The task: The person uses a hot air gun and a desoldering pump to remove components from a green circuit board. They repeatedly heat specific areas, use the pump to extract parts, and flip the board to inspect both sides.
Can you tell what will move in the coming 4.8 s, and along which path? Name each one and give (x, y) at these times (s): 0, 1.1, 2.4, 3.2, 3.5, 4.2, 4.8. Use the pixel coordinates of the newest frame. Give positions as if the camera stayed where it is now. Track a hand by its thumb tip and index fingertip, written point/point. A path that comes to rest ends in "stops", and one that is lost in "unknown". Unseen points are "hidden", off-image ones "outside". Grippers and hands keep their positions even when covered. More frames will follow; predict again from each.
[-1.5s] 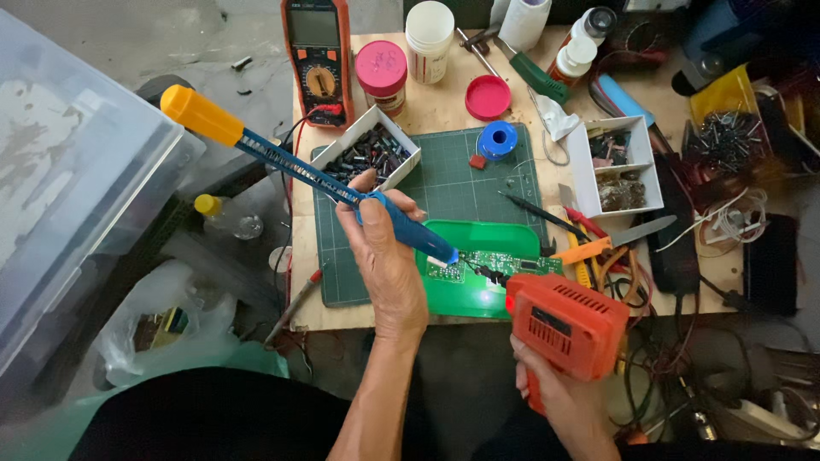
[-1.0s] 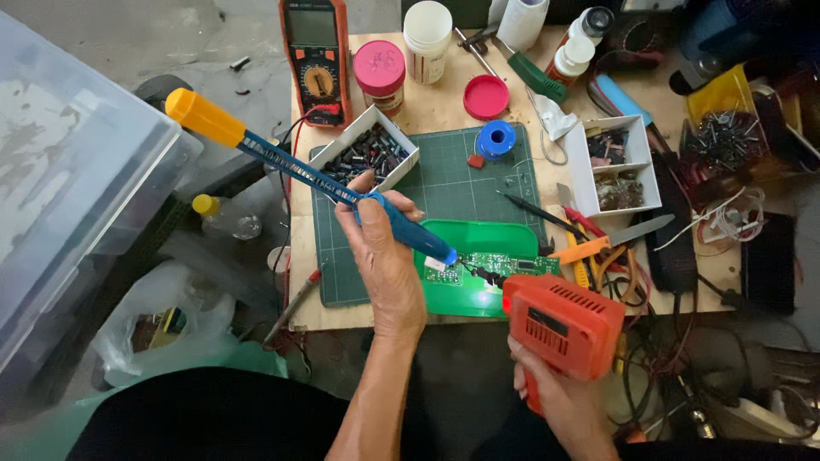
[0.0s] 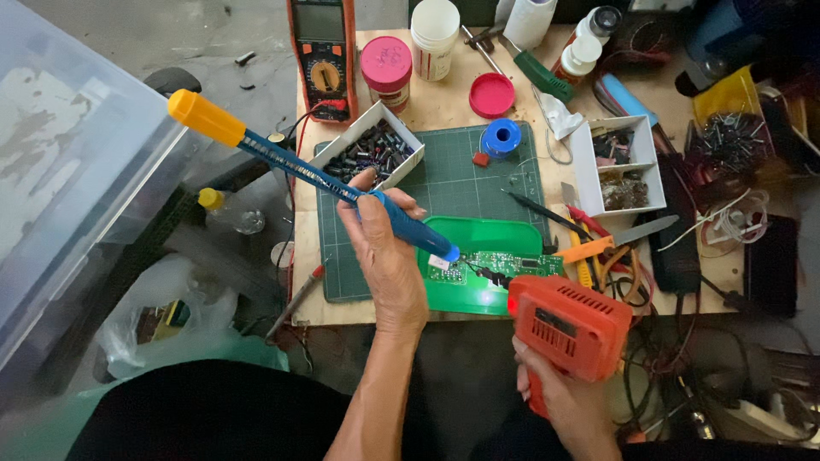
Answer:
blue desoldering pump with yellow cap: (348, 195) (346, 197) (351, 199) (358, 195) (328, 199) (330, 221) (340, 218)
orange-red soldering heat gun: (569, 327) (569, 325) (568, 325) (567, 324) (629, 335) (577, 332) (572, 332)
left hand: (364, 201)/(371, 180) (359, 205)/(370, 180) (364, 208)/(375, 182) (380, 200)/(382, 184) (355, 203)/(361, 177) (363, 220)/(350, 196) (378, 218)/(366, 195)
right hand: (516, 339)/(518, 361) (516, 339)/(518, 349) (516, 337)/(518, 366) (515, 336)/(517, 359) (558, 330)/(554, 326) (525, 343)/(512, 341) (518, 346)/(514, 358)

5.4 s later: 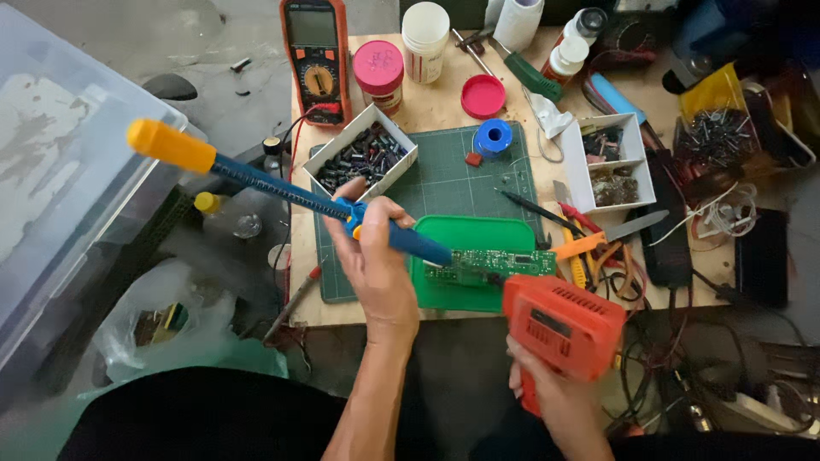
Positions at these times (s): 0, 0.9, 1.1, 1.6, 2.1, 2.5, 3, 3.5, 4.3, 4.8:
blue desoldering pump with yellow cap: (336, 210) (517, 414) (509, 398) (517, 397) (425, 318) (324, 212) (309, 217) (327, 219) (359, 217) (357, 215)
orange-red soldering heat gun: (564, 327) (684, 296) (730, 301) (668, 300) (720, 315) (564, 330) (564, 334) (562, 335) (551, 332) (549, 329)
left hand: (377, 207)/(363, 187) (474, 409)/(483, 394) (481, 403)/(477, 384) (531, 399)/(534, 381) (442, 329)/(412, 318) (379, 182)/(365, 173) (329, 201)/(348, 191) (352, 207)/(372, 199) (396, 208)/(407, 197) (394, 205)/(406, 195)
right hand: (511, 338)/(509, 354) (614, 313)/(621, 327) (655, 309)/(651, 287) (589, 303)/(589, 299) (638, 317)/(638, 311) (512, 345)/(540, 292) (511, 345)/(529, 305) (512, 342)/(544, 291) (503, 342)/(535, 291) (503, 342)/(526, 294)

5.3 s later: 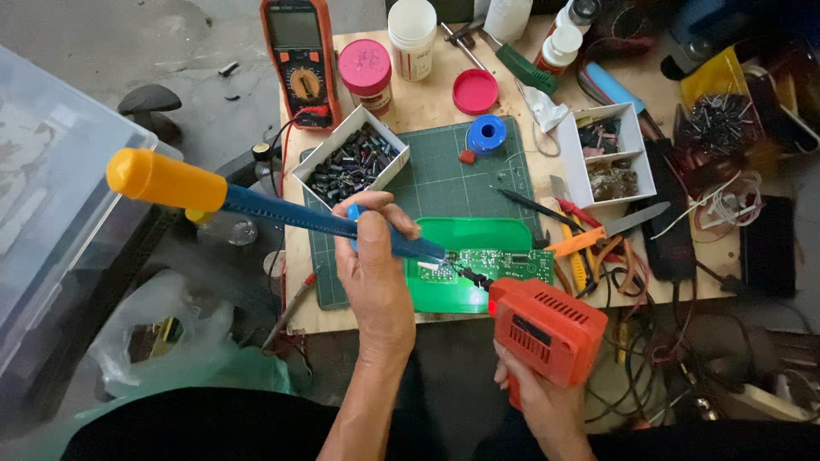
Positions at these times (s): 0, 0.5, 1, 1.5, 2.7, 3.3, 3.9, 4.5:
blue desoldering pump with yellow cap: (337, 227) (334, 227) (329, 224) (346, 209) (362, 183) (381, 177) (397, 173) (412, 162)
left hand: (368, 216)/(386, 203) (365, 214)/(379, 202) (347, 214)/(372, 198) (372, 199)/(387, 190) (386, 184)/(396, 171) (405, 175)/(411, 166) (420, 171)/(427, 160) (437, 160)/(440, 157)
right hand: (500, 345)/(524, 295) (499, 345)/(516, 303) (497, 346)/(520, 303) (498, 344)/(525, 299) (497, 345)/(522, 301) (494, 344)/(509, 318) (495, 343)/(518, 305) (495, 344)/(515, 308)

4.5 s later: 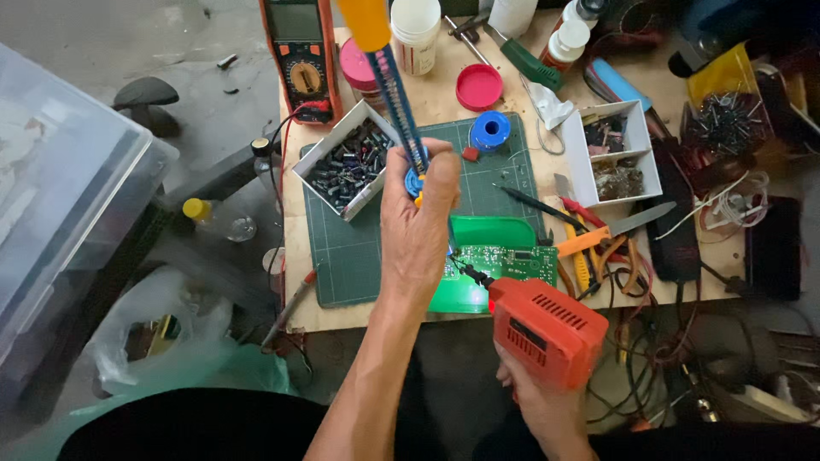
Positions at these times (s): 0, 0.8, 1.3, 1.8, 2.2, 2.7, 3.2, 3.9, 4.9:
blue desoldering pump with yellow cap: (418, 160) (439, 142) (425, 144) (347, 183) (373, 224) (384, 220) (386, 218) (401, 227) (401, 227)
orange-red soldering heat gun: (548, 332) (549, 330) (551, 336) (609, 356) (636, 362) (629, 358) (601, 349) (669, 329) (636, 171)
green circuit board: (491, 264) (491, 264) (491, 264) (491, 264) (491, 264) (491, 264) (491, 264) (499, 262) (435, 215)
left hand: (445, 159)/(447, 155) (465, 137)/(464, 148) (467, 136)/(450, 150) (387, 160)/(389, 167) (384, 247)/(360, 207) (392, 234)/(363, 202) (395, 233)/(366, 202) (447, 282)/(448, 248) (421, 278)/(473, 256)
right hand: (499, 345)/(519, 308) (498, 343)/(508, 322) (504, 339)/(525, 300) (582, 358)/(582, 319) (554, 343)/(600, 309) (551, 344)/(602, 305) (531, 352)/(545, 327) (593, 307)/(655, 279) (677, 178)/(688, 161)

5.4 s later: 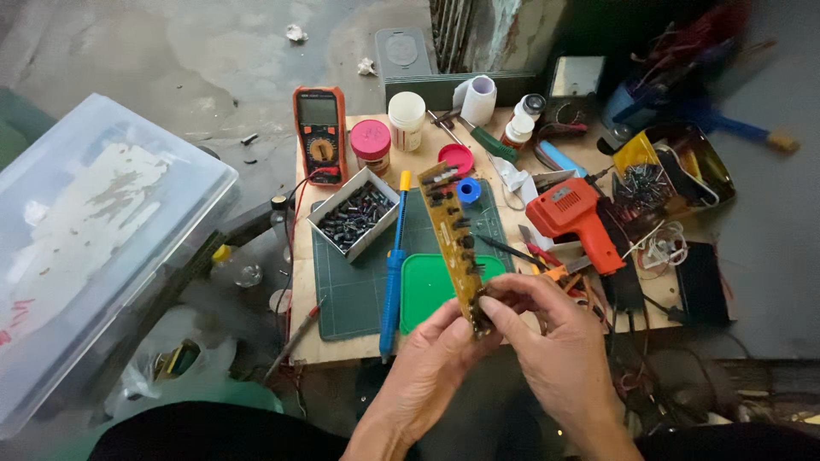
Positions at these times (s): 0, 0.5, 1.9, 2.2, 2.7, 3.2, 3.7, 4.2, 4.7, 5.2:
orange-red soldering heat gun: (568, 211) (568, 211) (568, 211) (568, 211) (568, 211) (568, 211) (567, 208) (569, 206) (620, 313) (664, 314)
green circuit board: (454, 246) (460, 246) (556, 278) (563, 285) (580, 289) (498, 264) (478, 280) stops
left hand: (468, 320)/(495, 289) (477, 326)/(490, 288) (531, 353)/(499, 306) (528, 359)/(497, 308) (530, 367)/(498, 305) (471, 308)/(450, 274) (445, 302)/(439, 267) (440, 305)/(436, 273) (387, 287)/(375, 265) (401, 288)/(380, 289)
right hand: (488, 304)/(488, 287) (492, 303)/(489, 289) (528, 321)/(546, 279) (525, 327)/(551, 280) (532, 334)/(540, 309) (578, 286)/(567, 280) (589, 222)/(622, 208) (593, 245)/(601, 223) (553, 323)/(556, 330) (592, 308)/(594, 300)

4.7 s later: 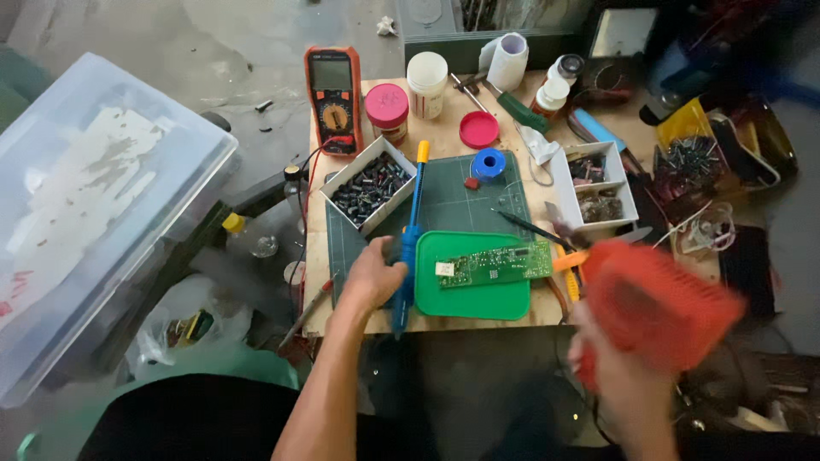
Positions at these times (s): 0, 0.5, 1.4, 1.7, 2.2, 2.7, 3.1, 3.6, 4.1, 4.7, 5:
blue desoldering pump with yellow cap: (410, 237) (400, 247) (501, 397) (512, 384) (385, 224) (362, 196) (377, 197) (380, 196) (359, 207) stops
orange-red soldering heat gun: (656, 305) (708, 310) (678, 295) (668, 283) (652, 333) (558, 329) (552, 322) (555, 328) (550, 330) stops
left hand: (401, 264)/(390, 240) (413, 267)/(392, 267) (519, 428)/(516, 376) (549, 408)/(533, 366) (417, 214)/(422, 218) (393, 174)/(390, 175) (408, 178)/(404, 177) (408, 179)/(406, 177) (385, 189)/(384, 183) stops
right hand: (577, 309)/(580, 317) (623, 295)/(625, 286) (597, 295)/(597, 284) (587, 287)/(583, 293) (566, 329)/(571, 334) (507, 340)/(523, 314) (506, 336)/(509, 356) (504, 342)/(515, 320) (503, 343)/(515, 317) (499, 345)/(513, 318) (500, 344)/(520, 307)

